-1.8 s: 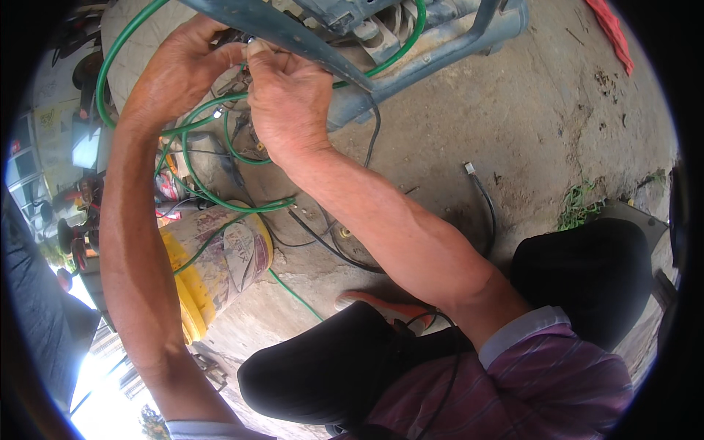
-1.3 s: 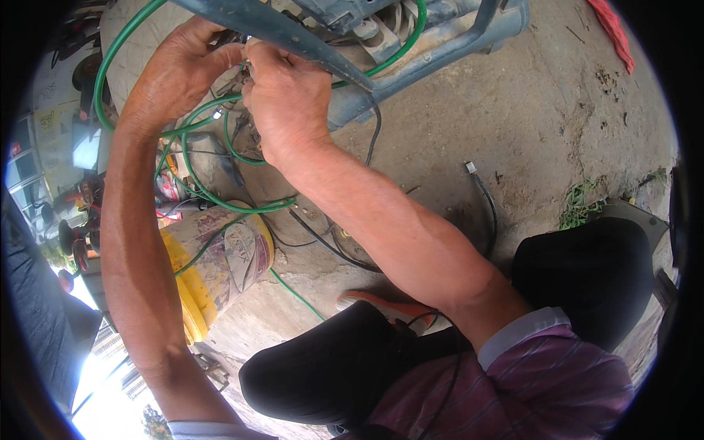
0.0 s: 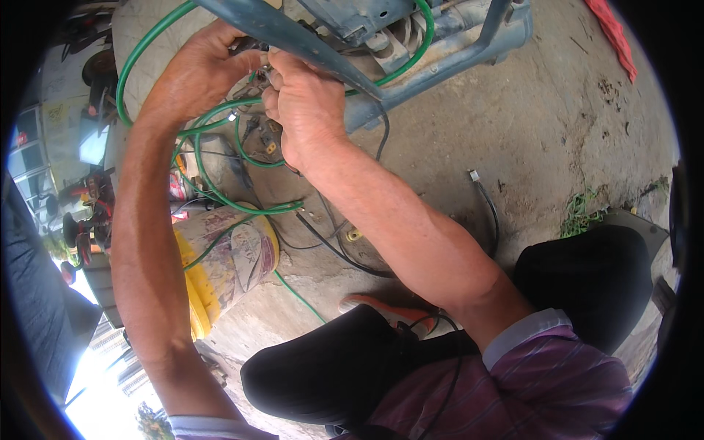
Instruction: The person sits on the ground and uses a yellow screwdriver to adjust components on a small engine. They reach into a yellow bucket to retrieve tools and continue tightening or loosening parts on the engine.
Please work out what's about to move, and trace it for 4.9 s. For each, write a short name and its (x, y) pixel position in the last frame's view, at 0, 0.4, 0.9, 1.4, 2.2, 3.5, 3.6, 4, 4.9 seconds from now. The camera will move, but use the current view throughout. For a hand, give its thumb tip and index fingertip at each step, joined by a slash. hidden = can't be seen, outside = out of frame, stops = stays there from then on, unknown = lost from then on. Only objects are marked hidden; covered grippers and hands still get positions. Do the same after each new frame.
yellow-handled screwdriver: (355, 234) (355, 234) (355, 234) (355, 234) (355, 234) (391, 223) (395, 217) (402, 238) (350, 143)
left hand: (256, 58)/(272, 37) (256, 56)/(271, 38) (251, 54)/(269, 38) (259, 52)/(271, 37) (261, 55)/(276, 33) (269, 52)/(287, 32) (263, 53)/(284, 33) (264, 43)/(296, 23) (270, 47)/(285, 32)
right hand: (274, 43)/(278, 59) (274, 44)/(281, 60) (273, 46)/(277, 60) (273, 46)/(275, 59) (274, 47)/(270, 63) (379, 242)/(384, 236) (375, 243)/(386, 237) (396, 227)/(393, 215) (363, 164)/(352, 119)

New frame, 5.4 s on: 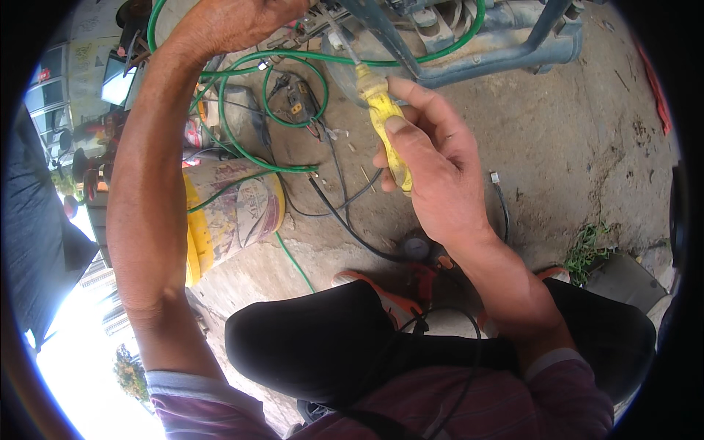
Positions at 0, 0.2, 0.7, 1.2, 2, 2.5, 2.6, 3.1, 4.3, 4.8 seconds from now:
yellow-handled screwdriver: (381, 107) (375, 111) (368, 109) (359, 108) (359, 101) (353, 98) (349, 100) (337, 104) stops
right hand: (388, 126)/(384, 88) (397, 118)/(376, 90) (381, 108)/(362, 117) (389, 93)/(344, 115) (381, 90)/(350, 110) (386, 86)/(343, 109) (381, 86)/(341, 110) (376, 85)/(330, 107) (376, 78)/(329, 102) (371, 83)/(322, 103)

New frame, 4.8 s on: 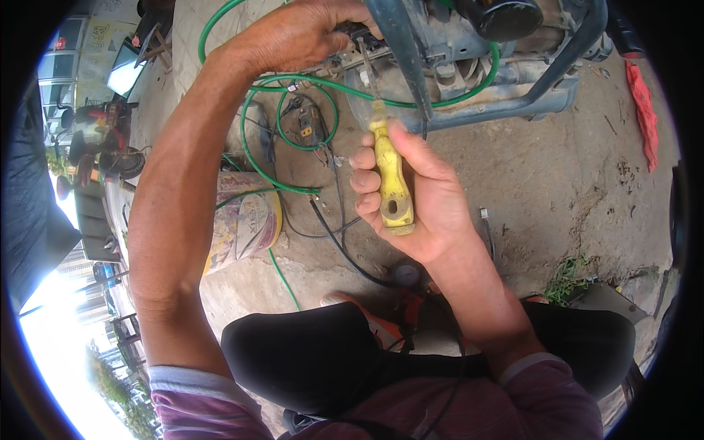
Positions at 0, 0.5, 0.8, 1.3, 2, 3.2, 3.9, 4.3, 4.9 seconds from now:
yellow-handled screwdriver: (384, 140) (381, 141) (381, 140) (378, 142) (376, 143) (399, 133) (407, 129) (383, 139) (400, 135)
right hand: (400, 124)/(357, 135) (397, 126)/(360, 138) (405, 123)/(362, 136) (398, 121)/(355, 134) (393, 125)/(350, 140) (411, 121)/(382, 120) (420, 116)/(389, 121) (401, 125)/(361, 139) (411, 121)/(374, 120)

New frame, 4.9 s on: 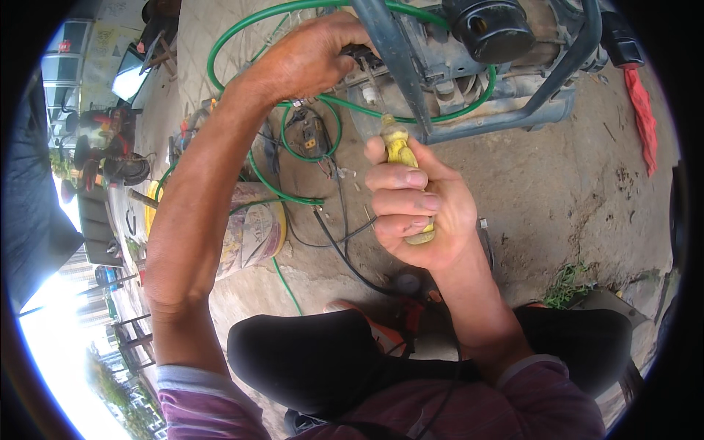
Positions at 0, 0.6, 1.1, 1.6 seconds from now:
yellow-handled screwdriver: (399, 153) (403, 147) (385, 155) (400, 150)
right hand: (410, 139)/(375, 140) (418, 132)/(380, 142) (402, 138)/(351, 150) (413, 139)/(360, 135)

